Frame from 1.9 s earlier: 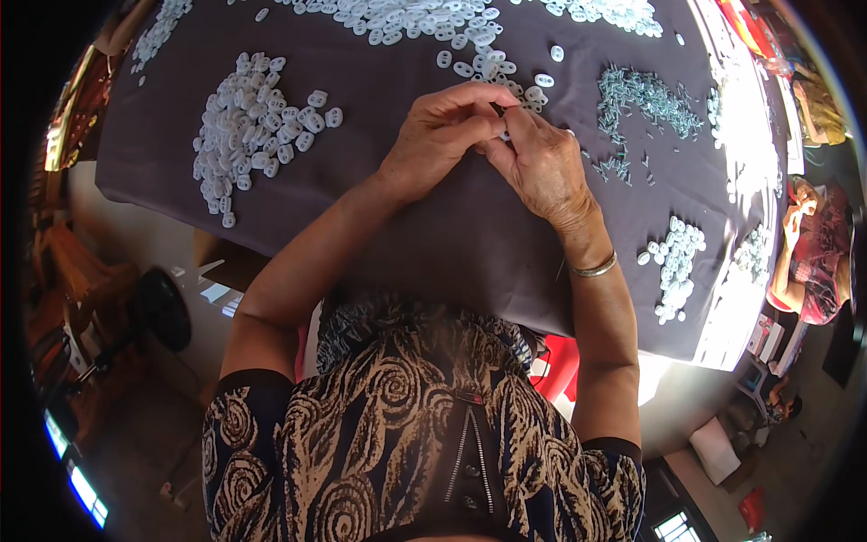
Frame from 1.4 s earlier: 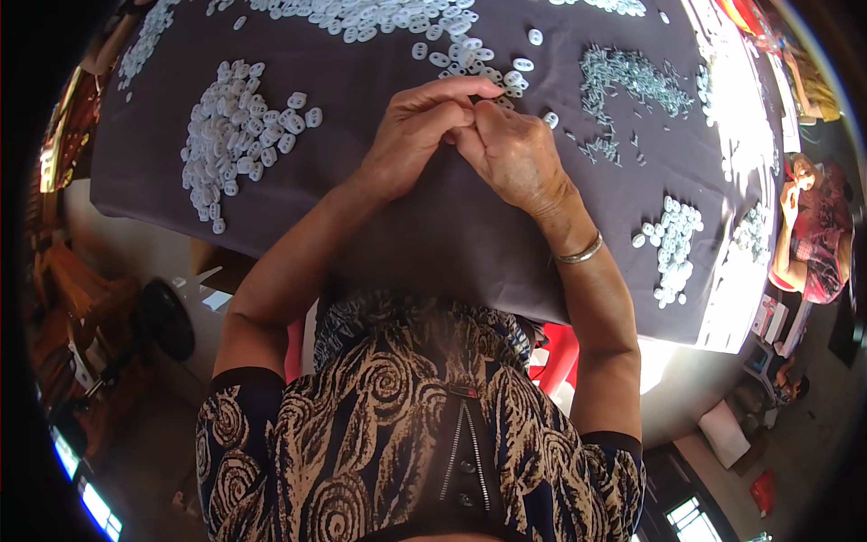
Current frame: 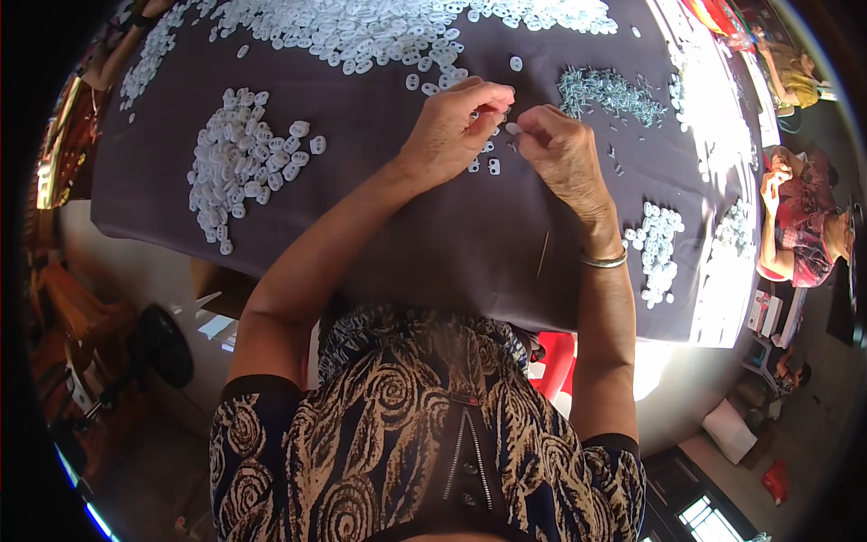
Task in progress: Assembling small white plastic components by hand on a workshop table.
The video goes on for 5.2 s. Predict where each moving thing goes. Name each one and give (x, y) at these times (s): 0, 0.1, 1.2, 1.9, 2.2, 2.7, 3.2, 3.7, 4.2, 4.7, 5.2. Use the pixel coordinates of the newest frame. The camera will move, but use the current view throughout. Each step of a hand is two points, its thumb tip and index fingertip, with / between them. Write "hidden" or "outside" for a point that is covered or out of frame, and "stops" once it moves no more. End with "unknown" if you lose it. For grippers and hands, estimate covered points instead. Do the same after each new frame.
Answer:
wooden toothpick: (543, 253) (543, 253) (543, 253) (538, 210) (525, 127) (513, 115) (510, 116) (506, 117) (507, 122) (510, 129) (536, 174)
white oval plastic shell: (512, 129) (512, 129) hidden (570, 237) (563, 161) (559, 140) (556, 141) (553, 142) (551, 144) hidden hidden
small white plastic insert: hidden (509, 124) (491, 101) (495, 106) (493, 105) (495, 109) (494, 110) (496, 112) stops
left hand: (500, 111)/(510, 100) (503, 115)/(513, 104) (484, 97)/(483, 92) (488, 103)/(485, 96) stops
right hand: (528, 136)/(525, 128) (529, 133)/(525, 129) (562, 244)/(574, 242) (556, 223)/(551, 220) (539, 142)/(535, 134) (530, 121)/(527, 117) unknown

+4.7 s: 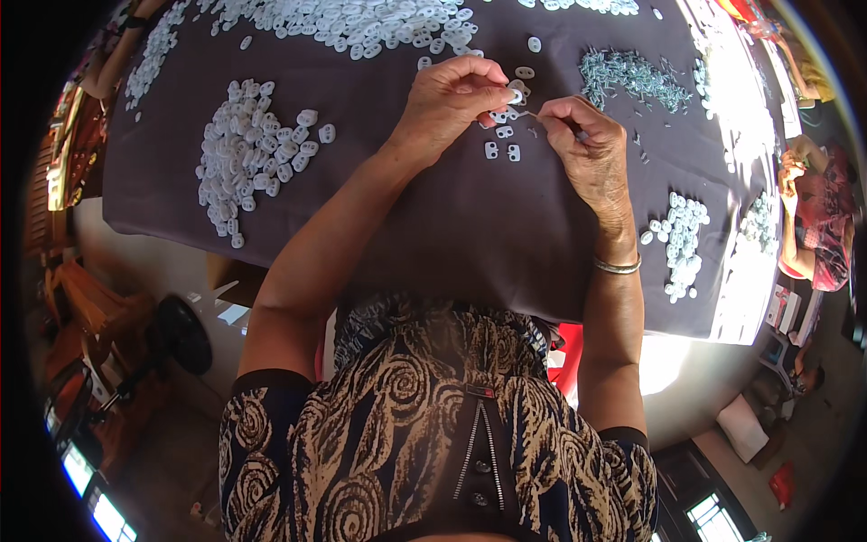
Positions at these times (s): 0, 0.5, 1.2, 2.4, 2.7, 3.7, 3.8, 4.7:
wooden toothpick: (530, 114) (559, 160) (563, 164) (586, 191) hidden hidden hidden hidden
small white plastic insert: (515, 96) (520, 100) (535, 131) (555, 152) (545, 150) (489, 104) (491, 102) (519, 133)
left hand: (512, 95)/(508, 84) (516, 102)/(515, 90) (527, 129)/(533, 117) (551, 152)/(558, 123) (540, 146)/(549, 124) (490, 107)/(493, 98) (489, 106)/(492, 97) (520, 140)/(528, 110)
right hand: (553, 122)/(548, 118) (580, 166)/(580, 159) (585, 167)/(587, 160) (592, 179)/(595, 176) (557, 153)/(552, 144) (558, 131)/(558, 122) (557, 134)/(556, 123) (535, 131)/(537, 117)

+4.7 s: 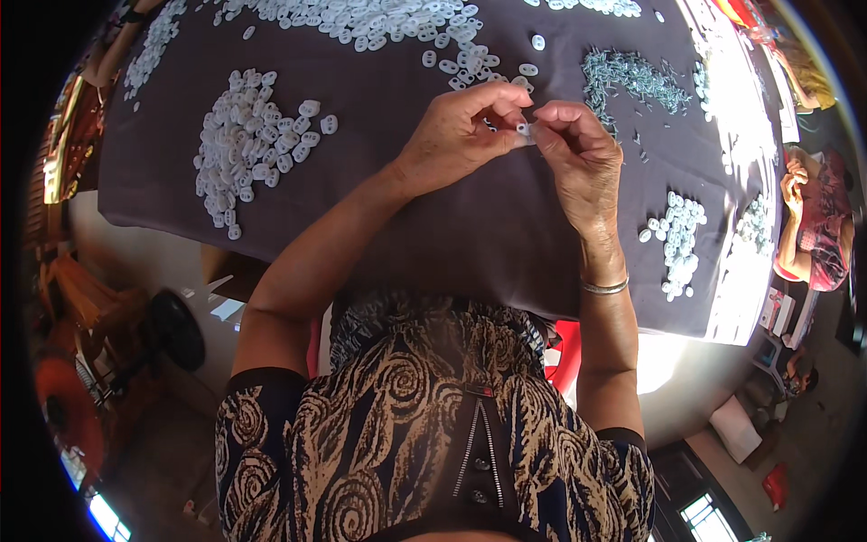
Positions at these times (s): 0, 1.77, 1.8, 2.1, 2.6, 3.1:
white oval plastic shell: (528, 134) (523, 124) (523, 124) (521, 126) (518, 122) (516, 113)
left hand: (522, 136)/(531, 106) (512, 132)/(520, 90) (512, 133)/(520, 90) (512, 134)/(521, 90) (514, 130)/(509, 83) (512, 127)/(501, 82)
right hand: (538, 127)/(540, 114) (530, 110)/(524, 110) (528, 112)/(523, 111) (522, 118)/(517, 119) (518, 117)/(519, 119) (522, 111)/(520, 111)

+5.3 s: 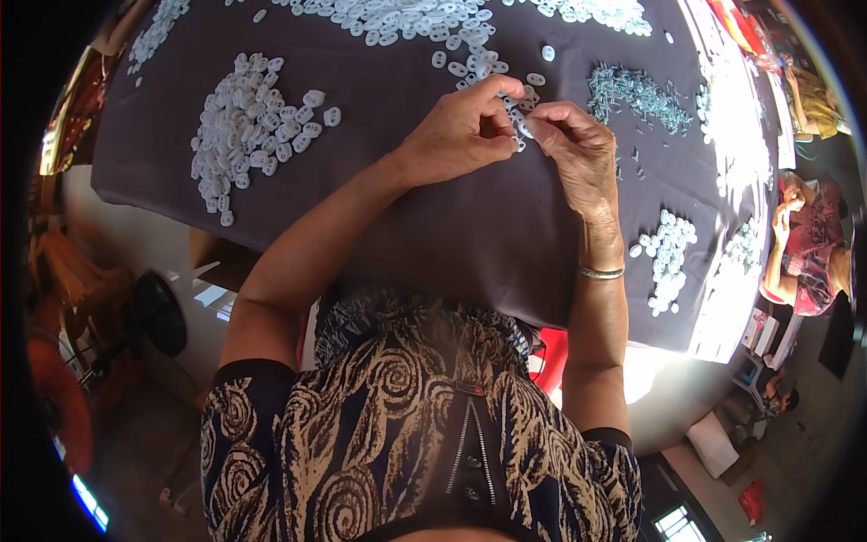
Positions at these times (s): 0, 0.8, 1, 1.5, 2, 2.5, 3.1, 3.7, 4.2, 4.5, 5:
white oval plastic shell: (527, 127) (526, 127) (524, 129) (522, 132) (521, 134) (525, 143) (520, 150) (468, 121) (418, 97) (316, 98) (316, 96)
left hand: (512, 145)/(522, 99) (514, 144)/(526, 99) (514, 145)/(526, 99) (513, 142)/(527, 97) (512, 145)/(525, 104) (522, 136)/(531, 106) (518, 150)/(534, 116) (510, 146)/(542, 138) (407, 87)/(416, 82) (305, 100)/(313, 88) (490, 126)/(509, 112)
right hand: (530, 122)/(530, 117) (533, 124)/(530, 115) (533, 124)/(532, 115) (526, 128)/(525, 120) (516, 156)/(522, 130) (512, 155)/(522, 131) (499, 163)/(523, 146) (491, 161)/(519, 157) (557, 123)/(562, 130) (545, 129)/(550, 123) (527, 130)/(529, 125)

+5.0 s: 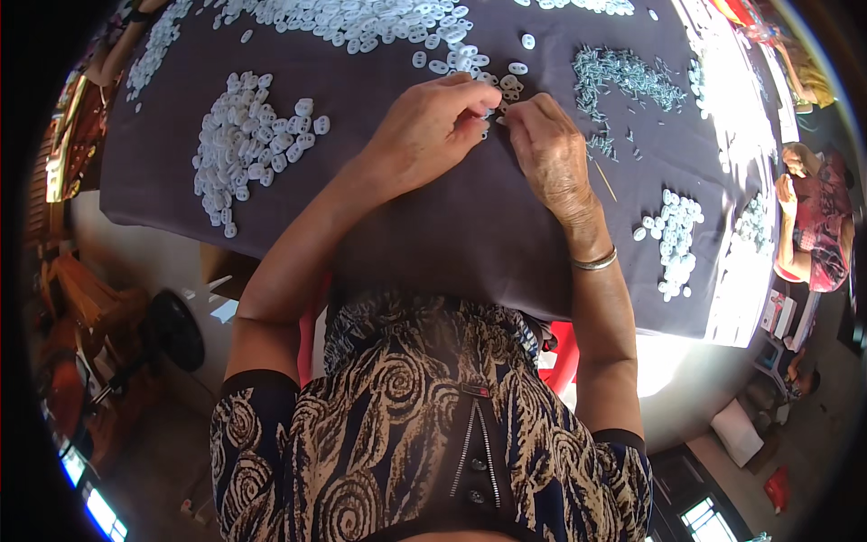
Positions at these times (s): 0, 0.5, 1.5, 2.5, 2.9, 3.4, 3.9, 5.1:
small white plastic insert: (501, 121) (507, 124) (483, 96) (487, 101) (484, 96) (485, 97) (486, 98) hidden
left hand: (475, 119)/(492, 103) (503, 124)/(512, 98) (483, 102)/(483, 90) stops
right hand: (514, 120)/(516, 114) (519, 122)/(519, 123) (560, 115)/(562, 111) (543, 122)/(541, 116) (549, 125)/(551, 118) (538, 127)/(542, 123) (538, 140)/(538, 139) (542, 134)/(542, 132)

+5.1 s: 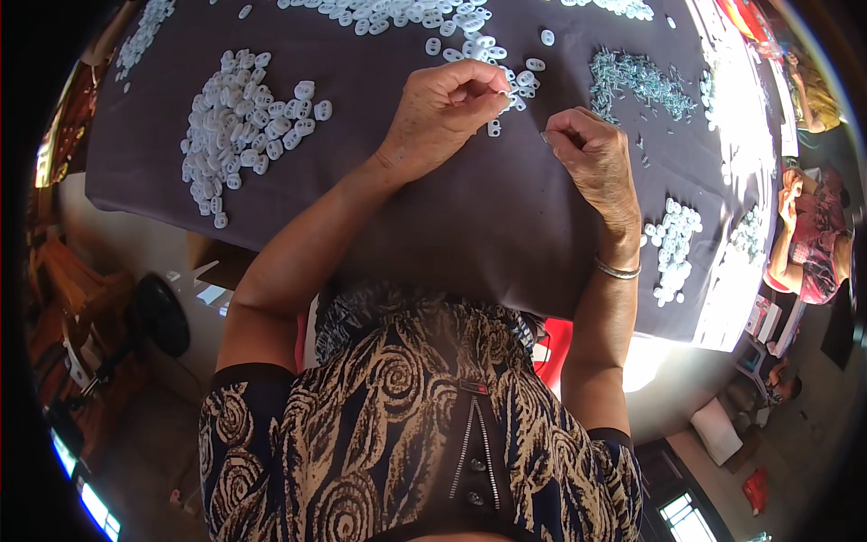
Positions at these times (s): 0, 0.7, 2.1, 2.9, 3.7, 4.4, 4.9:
small white plastic insert: hidden (517, 104) hidden hidden (527, 132) stops
right hand: (554, 133)/(555, 131) (559, 133)/(559, 128) (532, 127)/(532, 130) (530, 130)/(531, 131) (544, 131)/(542, 126) (547, 112)/(535, 111) (538, 114)/(528, 114)

